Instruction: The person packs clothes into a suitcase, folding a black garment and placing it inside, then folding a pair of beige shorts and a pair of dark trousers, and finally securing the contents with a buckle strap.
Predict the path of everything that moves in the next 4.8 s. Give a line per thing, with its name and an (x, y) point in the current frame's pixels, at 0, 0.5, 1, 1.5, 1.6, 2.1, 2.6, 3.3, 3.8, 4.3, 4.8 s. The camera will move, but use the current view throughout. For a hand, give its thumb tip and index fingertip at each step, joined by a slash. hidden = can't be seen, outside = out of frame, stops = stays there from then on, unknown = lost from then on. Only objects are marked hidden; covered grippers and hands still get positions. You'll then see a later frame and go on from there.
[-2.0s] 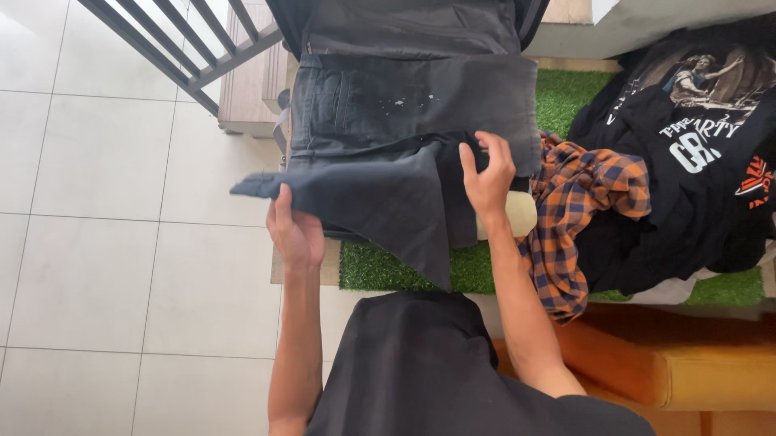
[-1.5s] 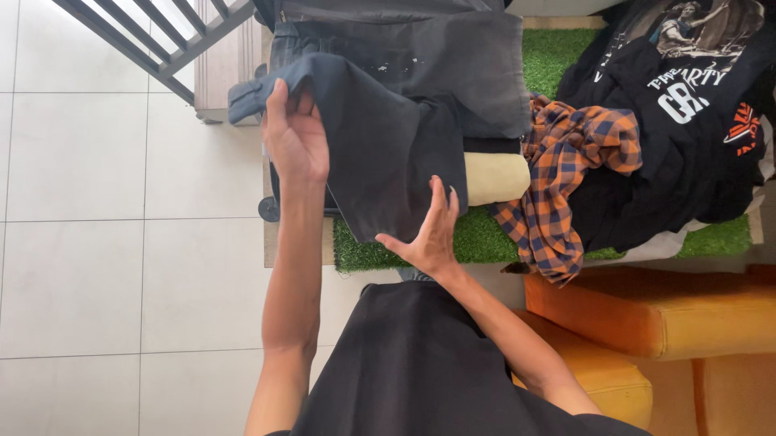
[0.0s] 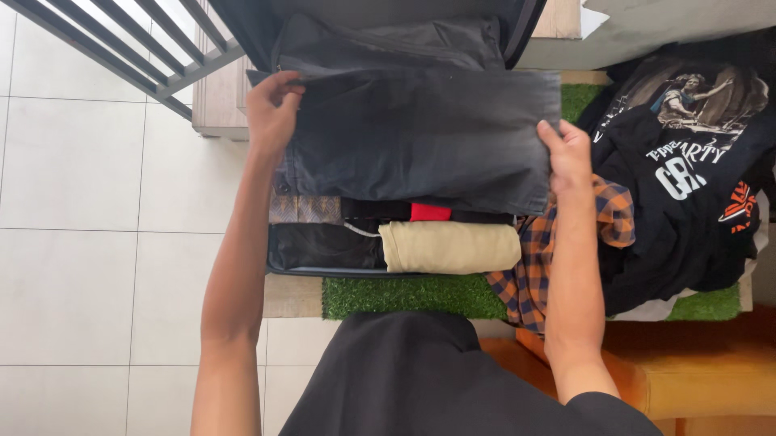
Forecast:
dark blue-grey shorts: (412, 136) (401, 144) (402, 142) (400, 142) (401, 141) (403, 132) (399, 134) (399, 135) (398, 134) stops
left hand: (295, 94)/(297, 76) (292, 116)/(270, 106) (277, 121)/(271, 120) (346, 136)/(324, 115) (413, 185)/(404, 148) (435, 175)/(440, 166) (432, 190)/(443, 172) (455, 176)/(452, 174) (472, 178)/(476, 171) (468, 182)/(469, 185) (467, 184)/(470, 183)
right hand: (540, 123)/(535, 120) (516, 138)/(512, 135) (517, 124)/(516, 118) (520, 122)/(525, 110) (516, 135)/(538, 110) (516, 176)/(514, 167) (514, 192)/(532, 176) (509, 172)/(515, 166) (546, 170)/(528, 173) (523, 175)/(520, 183) (524, 169)/(517, 178)

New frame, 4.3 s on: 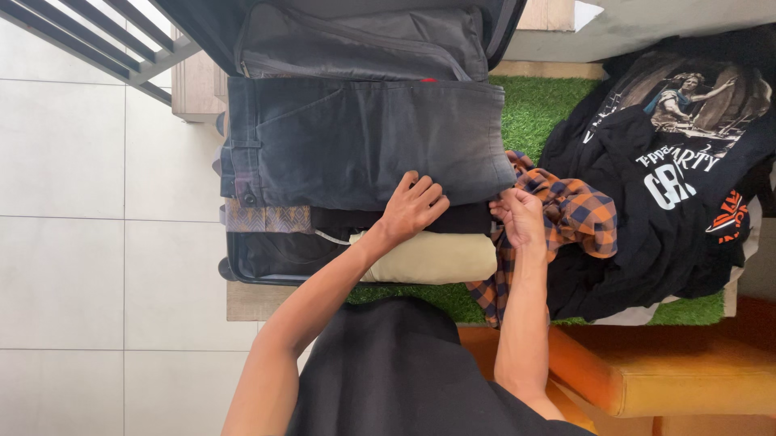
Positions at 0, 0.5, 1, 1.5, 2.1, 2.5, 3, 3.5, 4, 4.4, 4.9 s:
dark blue-grey shorts: (366, 143) (361, 144) (363, 144) (365, 149) (339, 151) (333, 145) (338, 146) (341, 152) (331, 159) (312, 157) (309, 158)
left hand: (438, 198)/(438, 202) (436, 201)/(438, 201) (431, 213)/(442, 202) (459, 175)/(446, 133) (428, 142)/(431, 132) (416, 100)/(408, 127) (444, 138)/(435, 103) (435, 152)/(419, 116) (402, 187)/(402, 161) (361, 171)/(374, 161) (330, 167)/(332, 160)
right hand: (503, 186)/(500, 193) (501, 182)/(495, 190) (499, 181)/(499, 176) (493, 181)/(490, 164) (429, 179)/(442, 131) (384, 205)/(407, 161) (416, 197)/(418, 192) (442, 180)/(454, 167) (407, 208)/(425, 168) (360, 205)/(377, 167) (316, 234)/(320, 200)

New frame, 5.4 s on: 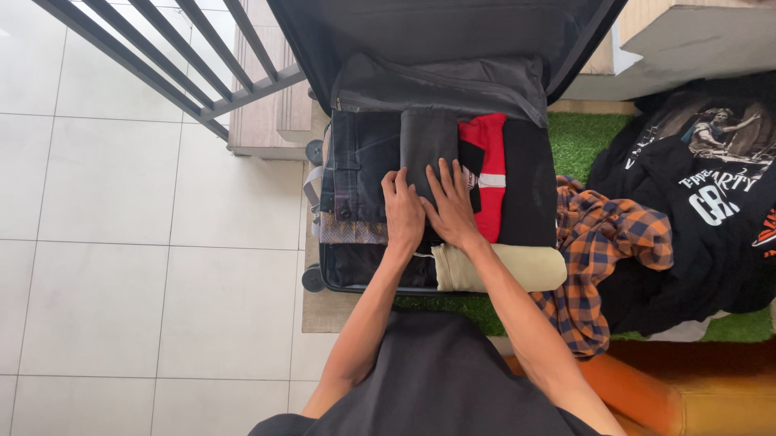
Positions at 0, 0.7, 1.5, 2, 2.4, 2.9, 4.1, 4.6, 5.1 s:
dark blue-grey shorts: (394, 163) (395, 170) (356, 153) (353, 161) (327, 160) (310, 206) (378, 281) (378, 278) (381, 254)
left hand: (410, 186)/(402, 167) (399, 195)/(399, 177) (325, 158)/(323, 150) (324, 174)/(318, 160) (310, 189)/(301, 175) (295, 223)/(298, 203) (336, 295)/(325, 273) (343, 287)/(333, 267) (339, 244)/(330, 234)
right hand: (421, 200)/(430, 167) (438, 185)/(441, 175) (326, 222)/(342, 177) (357, 211)/(384, 191) (340, 212)/(362, 179) (370, 249)/(352, 236) (416, 282)/(427, 262) (413, 287)/(432, 253) (417, 235)/(426, 231)

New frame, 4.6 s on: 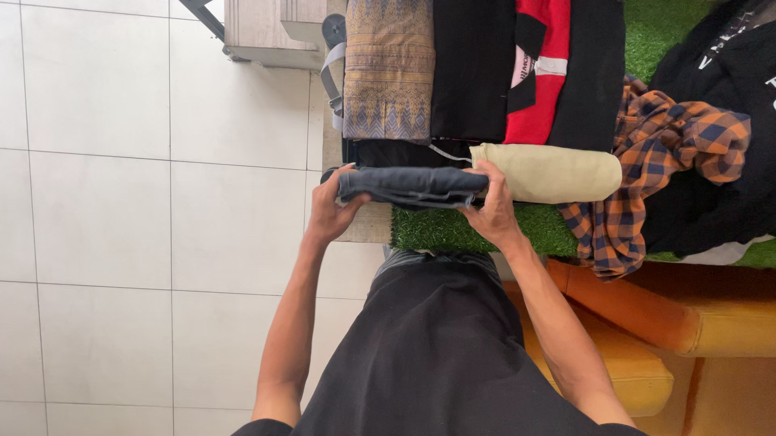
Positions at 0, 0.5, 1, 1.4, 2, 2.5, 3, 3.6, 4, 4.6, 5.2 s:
dark blue-grey shorts: (412, 188) (414, 165) (408, 164) (409, 164) (412, 166) (403, 163) (398, 168) (408, 164) stops
left hand: (373, 196)/(363, 172) (370, 147)/(360, 136) (369, 148)/(364, 136) (378, 146)/(367, 134) (403, 170)/(389, 147) (376, 177)/(373, 142) (360, 186)/(368, 155) (362, 186)/(364, 151) (408, 168)/(408, 120) (402, 158)/(393, 111) (401, 153)/(389, 116)
right hand: (450, 201)/(478, 163) (456, 146)/(465, 143) (451, 141)/(449, 135) (448, 140)/(452, 140) (423, 171)/(439, 151) (423, 153)/(438, 136) (420, 183)/(415, 146) (479, 139)/(477, 127) (568, 143)/(592, 134) (393, 154)/(404, 116) (523, 142)/(537, 118)

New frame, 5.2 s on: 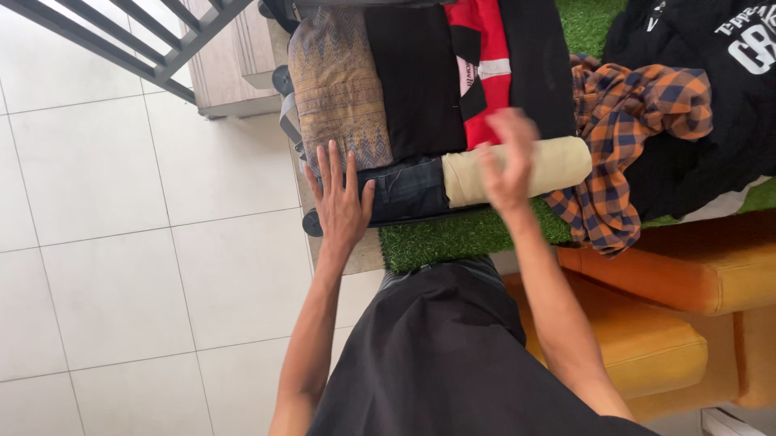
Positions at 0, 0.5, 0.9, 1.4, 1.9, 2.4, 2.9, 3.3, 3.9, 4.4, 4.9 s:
grey strap with buckle socket: hidden hidden hidden (552, 124) (557, 113) (584, 90) (600, 82) (602, 75) (673, 62) (650, 48) (510, 89)
left hand: (373, 182)/(353, 151) (462, 160)/(436, 123) (459, 155)/(437, 121) (452, 146)/(441, 118) (448, 142)/(440, 119) (442, 141)/(433, 121) (519, 128)/(511, 107) (592, 141)/(583, 103) (588, 140)/(577, 103) (594, 147)/(571, 109) (499, 194)/(502, 179)
right hand: (483, 145)/(490, 120) (502, 136)/(541, 96) (565, 110)/(574, 97) (564, 111)/(542, 123) (563, 109)/(558, 111) (598, 93)/(602, 89) (621, 82)/(609, 72) (614, 80)/(602, 67) (773, 47)/(764, 27) (681, 24)/(643, 7) (446, 98)/(440, 82)

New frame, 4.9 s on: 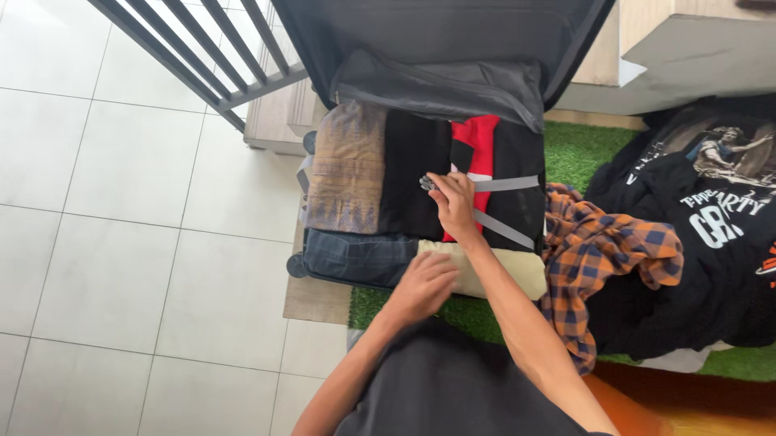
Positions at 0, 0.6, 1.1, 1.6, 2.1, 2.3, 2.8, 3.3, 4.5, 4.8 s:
grey strap with buckle socket: (485, 197) (467, 199) (468, 198) (467, 196) (468, 197) stops
grey strap with buckle prong: (303, 177) (303, 177) (305, 191) (270, 188) (254, 192) (235, 189) (233, 172) (328, 181) (350, 190) (350, 189)
left hand: (451, 285)/(455, 273) (291, 204)/(305, 217) (296, 191)/(314, 191) (248, 194)/(256, 186) (225, 202)/(229, 190) (185, 199)/(188, 186) (225, 170)/(219, 153) (380, 207)/(387, 190) (411, 201)/(416, 186) (409, 209)/(415, 185)
right hand: (429, 190)/(429, 175) (419, 189)/(419, 176) (420, 190)/(422, 178) (419, 188)/(423, 175) (419, 188)/(424, 175) (420, 188)/(424, 175) (420, 188)/(425, 174) (421, 190)/(425, 176) (414, 201)/(421, 178) (414, 201)/(420, 179)

